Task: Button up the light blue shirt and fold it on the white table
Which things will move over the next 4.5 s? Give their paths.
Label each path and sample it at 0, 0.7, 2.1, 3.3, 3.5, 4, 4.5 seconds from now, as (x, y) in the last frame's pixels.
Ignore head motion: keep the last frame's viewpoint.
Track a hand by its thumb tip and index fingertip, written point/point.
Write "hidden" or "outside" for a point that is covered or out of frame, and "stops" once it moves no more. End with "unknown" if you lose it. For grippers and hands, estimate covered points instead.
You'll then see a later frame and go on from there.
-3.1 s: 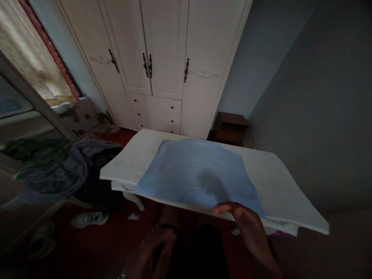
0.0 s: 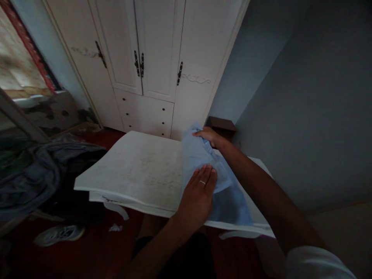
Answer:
light blue shirt: (210, 170) (220, 183) (221, 189) (219, 188) stops
left hand: (204, 192)/(217, 172) (244, 223)/(245, 212) (221, 164)/(216, 154) (200, 211)/(195, 190) (200, 213)/(195, 188) (188, 219)/(197, 192) (203, 222)/(199, 194)
right hand: (193, 136)/(194, 136) (227, 166)/(227, 166) (245, 198)/(241, 185) (196, 148)/(201, 145) (197, 148)/(201, 146) (202, 148)/(203, 145) (199, 147)/(202, 142)

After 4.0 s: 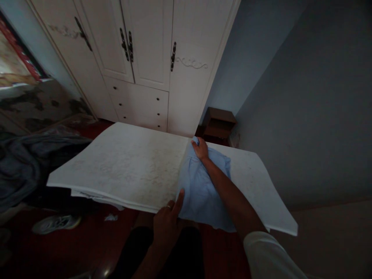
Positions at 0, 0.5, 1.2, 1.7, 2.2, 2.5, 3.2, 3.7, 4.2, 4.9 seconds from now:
left hand: (171, 216)/(182, 190) (184, 222)/(182, 192) (202, 175)/(199, 161) (203, 154)/(199, 145) (209, 158)/(203, 146) (208, 159)/(203, 145) (212, 162)/(208, 149) (212, 164)/(209, 149) (214, 168)/(208, 150) (211, 161)/(209, 156)
right hand: (193, 141)/(195, 138) (190, 140)/(194, 135) (207, 179)/(212, 164) (223, 158)/(224, 154) (225, 155)/(221, 156) (222, 156)/(224, 160) (224, 163)/(226, 165) (226, 160)/(227, 161) (225, 165)/(228, 165) (227, 185)/(230, 175)

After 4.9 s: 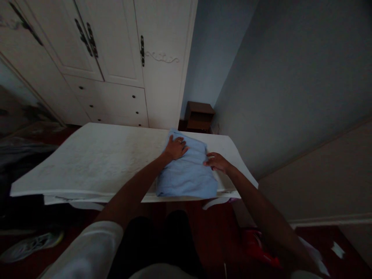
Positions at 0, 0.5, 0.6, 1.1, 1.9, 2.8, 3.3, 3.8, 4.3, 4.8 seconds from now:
left hand: (188, 147)/(186, 143) (180, 140)/(181, 136) (177, 147)/(176, 140) (162, 191)/(159, 186) (155, 182)/(157, 173) (186, 191)/(182, 170) (187, 200)/(182, 170) (172, 180)/(173, 168) (169, 183)/(172, 171) (169, 182)/(166, 166)
right hand: (203, 164)/(206, 156) (204, 158)/(205, 154) (199, 158)/(199, 153) (192, 150)/(195, 145) (189, 143)/(192, 139) (168, 135)/(170, 130) (170, 137)/(175, 132) (192, 195)/(193, 183) (209, 199)/(205, 199) (213, 195)/(210, 182)

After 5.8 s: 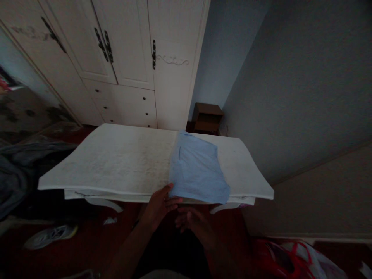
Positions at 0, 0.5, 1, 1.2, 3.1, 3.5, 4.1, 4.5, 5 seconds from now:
light blue shirt: (198, 169) (197, 167) (195, 168) (196, 169) (232, 164) stops
left hand: (173, 186)/(173, 188) (178, 182)/(177, 185) (171, 186)/(170, 184) (169, 188)/(168, 186) (220, 183)/(219, 182) (222, 184)/(219, 190) (234, 188)/(235, 175) (235, 193)/(234, 174) (231, 209)/(230, 200)
right hand: (188, 214)/(179, 211) (217, 192)/(199, 191) (240, 187)/(228, 189) (233, 173)/(227, 180) unknown

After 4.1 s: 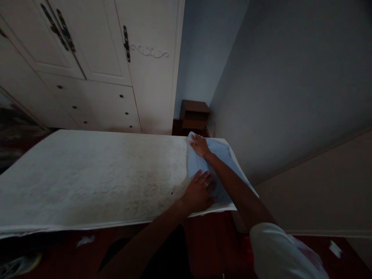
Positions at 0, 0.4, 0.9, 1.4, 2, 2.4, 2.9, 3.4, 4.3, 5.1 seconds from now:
left hand: (217, 201)/(218, 184) (218, 206)/(217, 183) (214, 228)/(213, 214) (113, 193)/(122, 191) (95, 194)/(103, 194) (97, 193)/(104, 192) (97, 192)/(104, 191) (98, 191)/(105, 190) (100, 191)/(104, 188) (100, 193)/(104, 191)
right hand: (189, 142)/(191, 135) (190, 143)/(191, 137) (189, 144)/(192, 136) (152, 175)/(153, 165) (153, 182)/(155, 178) (153, 182)/(154, 179) (152, 183)/(152, 179) (150, 185)/(149, 181) (151, 185)/(147, 181) (249, 193)/(248, 184)

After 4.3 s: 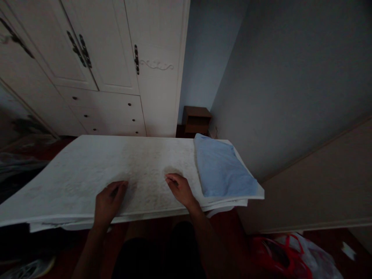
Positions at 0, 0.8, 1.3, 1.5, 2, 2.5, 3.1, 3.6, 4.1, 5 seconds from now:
light blue shirt: (223, 167) (223, 167) (220, 168) (222, 167) (216, 162) (71, 165) (62, 139) (47, 156) outside (79, 150)
left hand: (126, 185)/(127, 184) (126, 186)/(128, 186) (128, 186)/(130, 187) (127, 186)/(129, 186) (130, 188)/(133, 187) (73, 215)/(11, 181) unknown
right hand: (167, 180)/(163, 177) (255, 184)/(254, 177) (248, 172)/(246, 173) (252, 164)/(249, 165) (180, 117)/(176, 121) unknown

